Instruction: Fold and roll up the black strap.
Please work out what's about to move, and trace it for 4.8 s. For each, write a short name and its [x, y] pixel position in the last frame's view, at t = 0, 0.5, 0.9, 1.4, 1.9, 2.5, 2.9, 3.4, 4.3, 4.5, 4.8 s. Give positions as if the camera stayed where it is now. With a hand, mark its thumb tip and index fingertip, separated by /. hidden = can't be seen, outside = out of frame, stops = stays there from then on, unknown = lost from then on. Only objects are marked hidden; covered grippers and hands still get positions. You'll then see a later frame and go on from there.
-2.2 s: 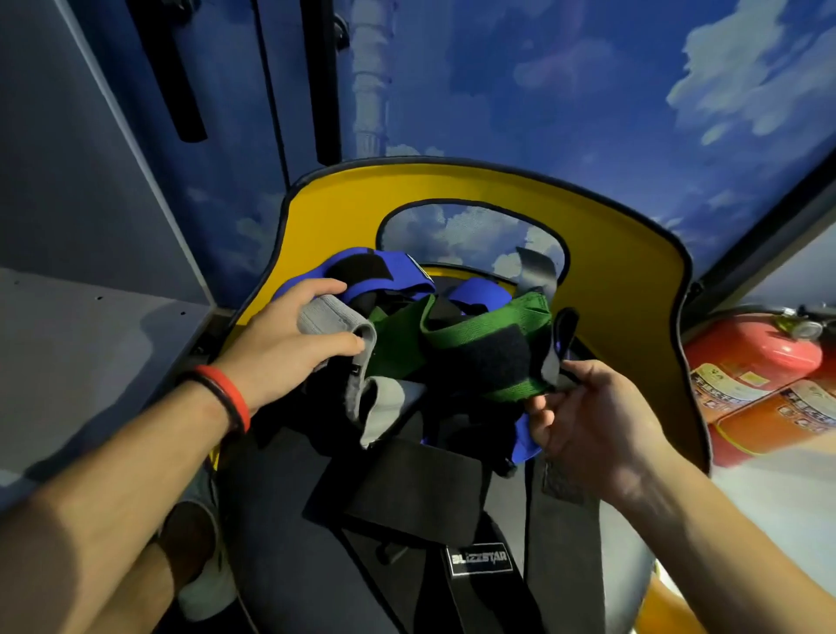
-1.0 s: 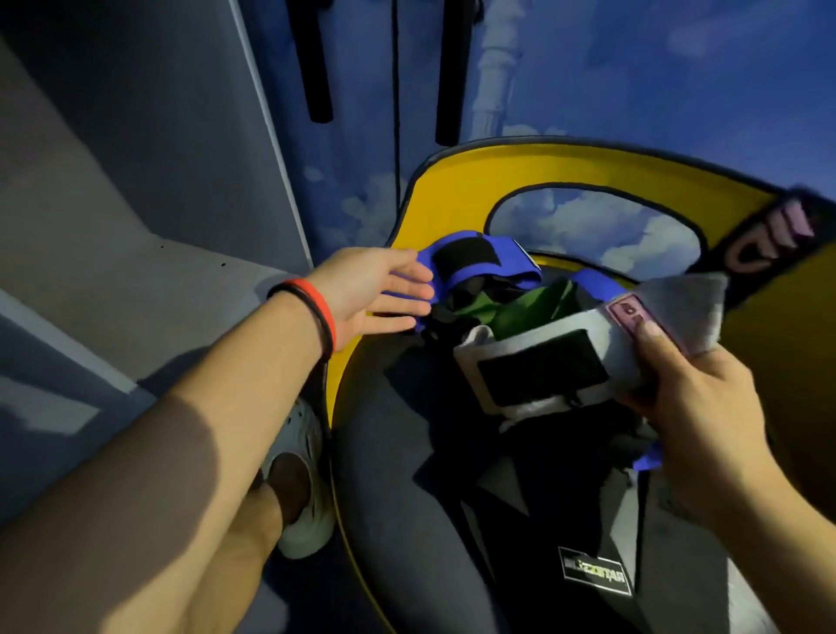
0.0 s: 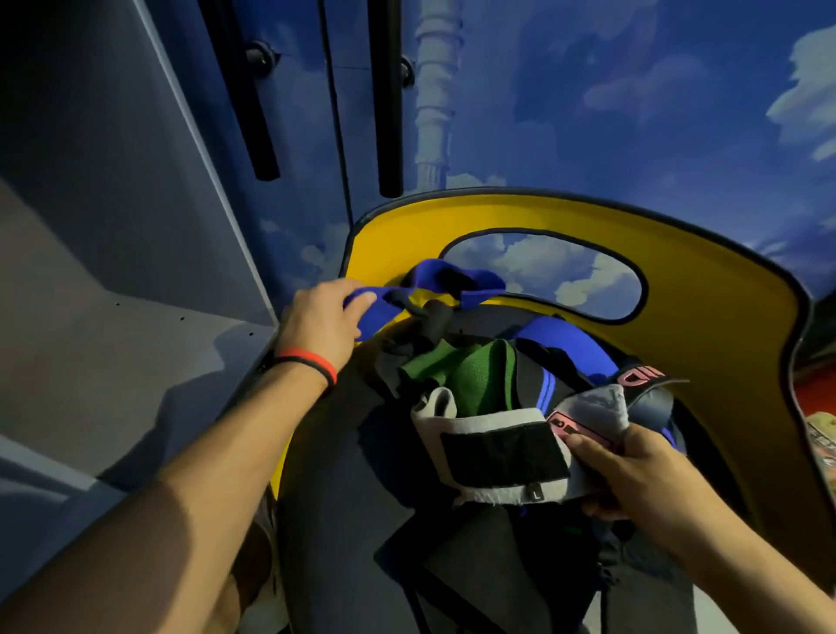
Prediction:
grey wrist wrap with black velcro: [516, 451] [499, 451] [470, 454] [474, 457] [469, 453] [418, 418] [384, 420] stops
blue wrist wrap: [418, 288] [396, 279] [390, 309] [429, 322] stops
blue wrist wrap: [575, 350] [575, 350] [575, 350] [575, 350] [575, 350] [575, 350] [575, 350] [575, 350] [567, 290] [546, 298] [576, 309]
black Blizzstar strap: hidden [412, 328] [412, 328] [419, 315] [420, 279] [472, 332] [476, 391] [517, 398] [531, 475] [532, 491] [559, 492]
left hand: [369, 290]/[369, 295] [345, 276]/[346, 290] [349, 354]/[321, 342] [418, 330]/[394, 308] [393, 253]/[400, 236] [451, 337]/[502, 315] [472, 469]/[513, 435] [453, 359]/[489, 394] [525, 417]/[506, 409] [504, 359]/[492, 381] [479, 372]/[465, 392]
right hand: [566, 437]/[572, 453] [555, 433]/[554, 446] [508, 437]/[511, 456] [492, 435]/[541, 446] [490, 460]/[554, 378] [449, 391]/[462, 354] [522, 412]/[547, 450] [535, 365]/[518, 360] [539, 362]/[532, 389] [528, 382]/[516, 405] [566, 386]/[526, 395]

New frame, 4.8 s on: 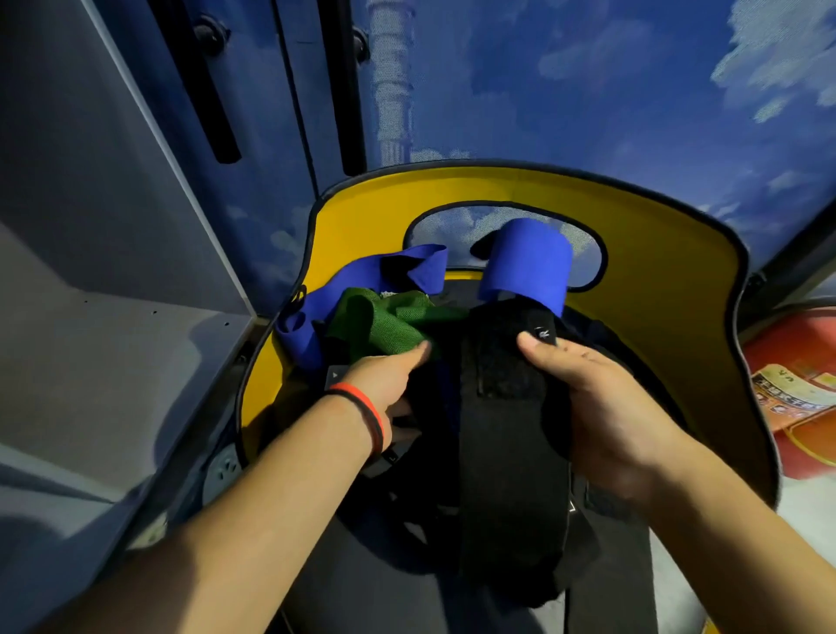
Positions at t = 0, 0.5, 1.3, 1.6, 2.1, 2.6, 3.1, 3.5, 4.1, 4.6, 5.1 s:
blue wrist wrap: [526, 268] [645, 351] [570, 348] [598, 341] stops
black wrap with blue stripes: hidden hidden hidden hidden hidden hidden hidden [474, 326] [488, 338] [507, 325] [441, 363]
black Blizzstar strap: [512, 438] [526, 424] [496, 456] [501, 384] [464, 394] [443, 400] [443, 402] [325, 426] [327, 404] [323, 441] [376, 494]
left hand: [443, 339]/[434, 361] [422, 329]/[404, 370] [446, 351]/[448, 333] [421, 341]/[416, 359] [449, 341]/[439, 320] [417, 362]/[417, 347] [425, 351]/[388, 376] [289, 294]/[287, 325] [266, 259]/[265, 294] [382, 364]/[386, 303] [472, 338]/[460, 290]
right hand: [517, 340]/[482, 352] [554, 318]/[502, 320] [475, 414]/[487, 452] [499, 425]/[541, 437] [473, 495]/[516, 477] [469, 407]/[463, 368] [481, 410]/[445, 343] [541, 393]/[524, 350] [555, 407]/[554, 365] [540, 381]/[545, 319] [461, 412]/[442, 343]

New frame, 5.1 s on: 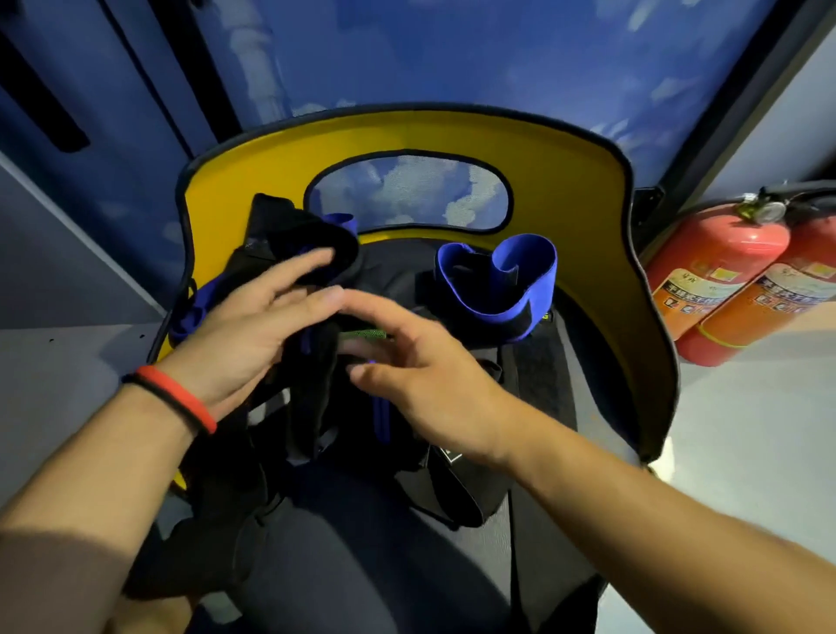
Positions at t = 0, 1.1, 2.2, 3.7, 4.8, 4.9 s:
green wrist wrap: [363, 339] [351, 325] [355, 317] stops
blue wrist wrap: [496, 285] [496, 285] [410, 220] [335, 239] stops
black wrap with blue stripes: [311, 333] [210, 294] stops
black wrap with blue stripes: [379, 416] [327, 394] [329, 402] stops
black Xueying strap: hidden [408, 311] [408, 311] [430, 322] [511, 306] [523, 307]
left hand: [343, 300]/[344, 251] [361, 421]/[371, 339] [359, 416]/[363, 360] [335, 337]/[331, 269] [332, 333]/[336, 315] [334, 350]/[344, 344]
right hand: [369, 377]/[334, 311] [361, 416]/[371, 343] [445, 270]/[449, 255] [442, 319]/[450, 314] [580, 269]/[558, 256] [602, 274]/[568, 261]

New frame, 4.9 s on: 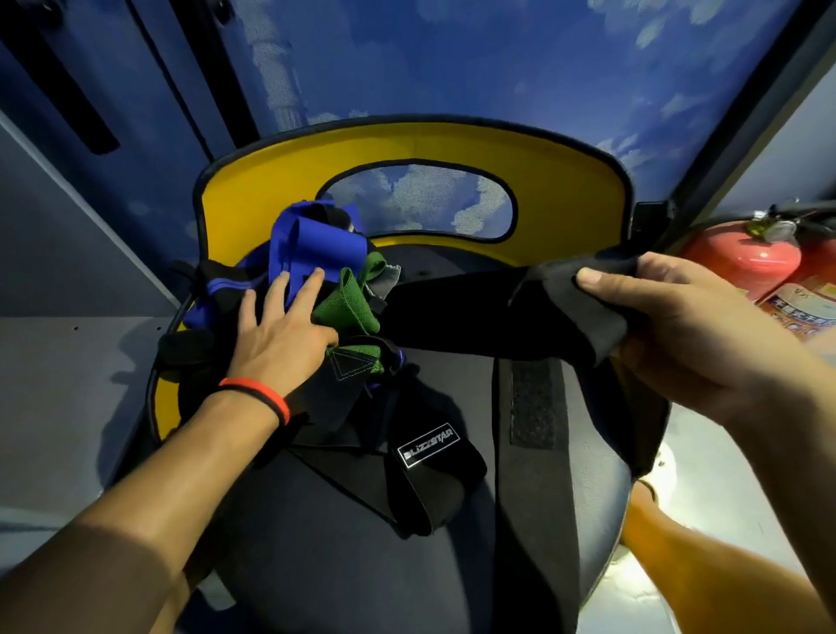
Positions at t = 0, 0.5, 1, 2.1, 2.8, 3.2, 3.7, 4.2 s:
black Xueying strap: [509, 314] [453, 369] [443, 377] [476, 384] [511, 371] [536, 363] [442, 313] [444, 357]
left hand: [334, 349]/[344, 344] [359, 389]/[416, 335] [330, 378]/[384, 359] [388, 329]/[399, 296] [369, 292]/[375, 292] [335, 285]/[331, 281] [390, 272]/[403, 261] [371, 340]/[375, 315]
right hand: [584, 285]/[553, 272] [429, 336]/[458, 305] [390, 329]/[422, 322] [472, 397]/[481, 379] [525, 353]/[534, 342] [540, 335]/[544, 322] [454, 338]/[466, 334] [485, 337]/[477, 315]

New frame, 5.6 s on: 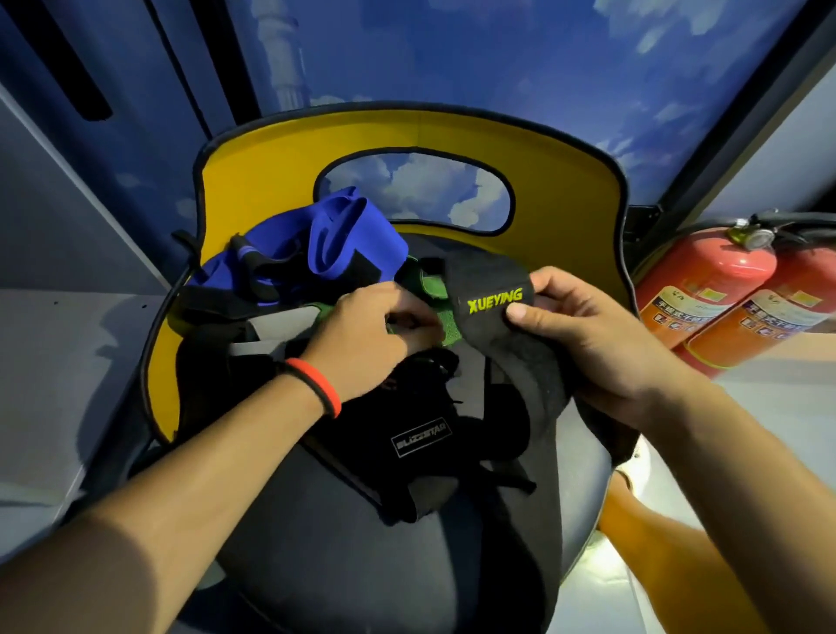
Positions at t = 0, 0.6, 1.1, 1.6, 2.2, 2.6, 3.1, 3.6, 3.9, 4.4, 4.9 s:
black wrap with blue stripes: hidden [333, 371] [303, 317] [304, 307] [331, 315] stops
black Blizzstar strap: [422, 442] [437, 461] [397, 363] [407, 346] [408, 353] [409, 358] stops
black Xueying strap: [525, 510] [525, 510] [525, 510] [559, 473] [480, 488] [430, 393] [441, 410] [458, 411] [482, 417] [456, 435] [462, 400]
black Xueying strap: [509, 359] [525, 359] [478, 373] [488, 382] [435, 414] [414, 385] [449, 405] [458, 409] [463, 413] [449, 429] [454, 392]
left hand: [435, 330]/[437, 318] [420, 456]/[439, 433] [388, 342]/[401, 334] [394, 318]/[392, 314] [448, 335]/[436, 315] [408, 298]/[398, 283] [414, 306]/[431, 301] [418, 293]/[436, 299] [439, 309]/[428, 290] [434, 305]/[443, 298] [434, 289]/[400, 336]
right hand: [509, 313]/[516, 303] [549, 308]/[565, 308] [522, 331]/[535, 322] [535, 348]/[560, 351] [496, 371]/[504, 357] [496, 287]/[476, 293] [480, 302]/[472, 318] [484, 303]/[484, 319] [482, 299]/[515, 290] [443, 338]/[452, 320] [491, 289]/[486, 286]

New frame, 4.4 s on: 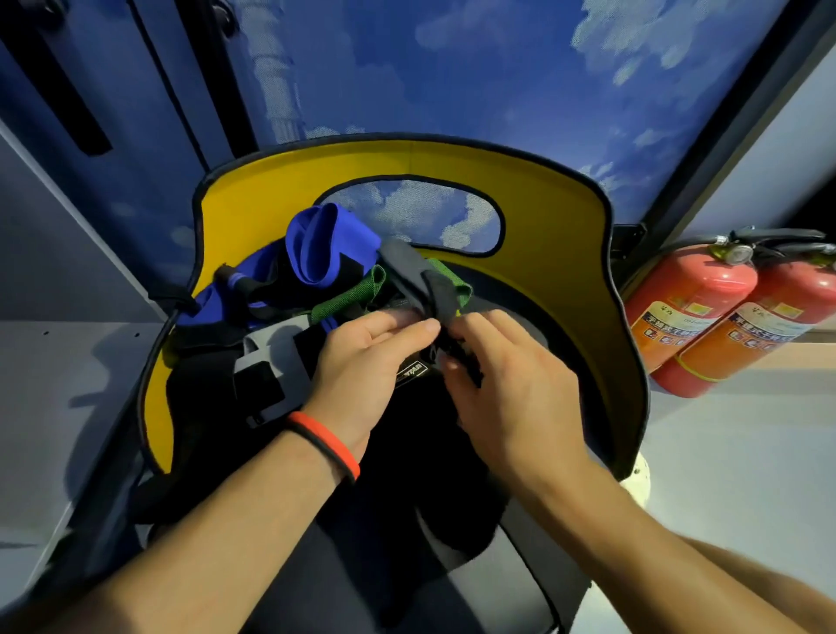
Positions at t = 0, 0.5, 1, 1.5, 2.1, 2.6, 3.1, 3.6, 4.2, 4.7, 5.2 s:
black Xueying strap: [464, 457] [462, 421] [449, 360] [502, 381] [522, 413] [498, 417] [518, 422] [511, 476] [510, 487] [508, 446] [512, 449]
black Xueying strap: [451, 451] [455, 414] [440, 354] [487, 372] [511, 408] [489, 414] [509, 413] [504, 467] [502, 475] [502, 439] [506, 441]
left hand: [432, 328]/[441, 321] [432, 312]/[400, 359] [414, 250]/[413, 270] [444, 267]/[462, 273] [519, 304]/[506, 304] [480, 322]/[469, 306] [496, 435]/[483, 407] [476, 482]/[456, 505] [486, 473]/[451, 487] [474, 452]/[488, 433] [483, 500]/[492, 468]
right hand: [441, 360]/[451, 342] [488, 311]/[482, 308] [443, 371]/[437, 346] [506, 395]/[535, 406] [544, 381]/[557, 371] [524, 396]/[547, 393] [541, 424]/[537, 439] [572, 538]/[555, 516] [551, 471]/[559, 444] [536, 456]/[522, 444] [539, 508]/[538, 474]

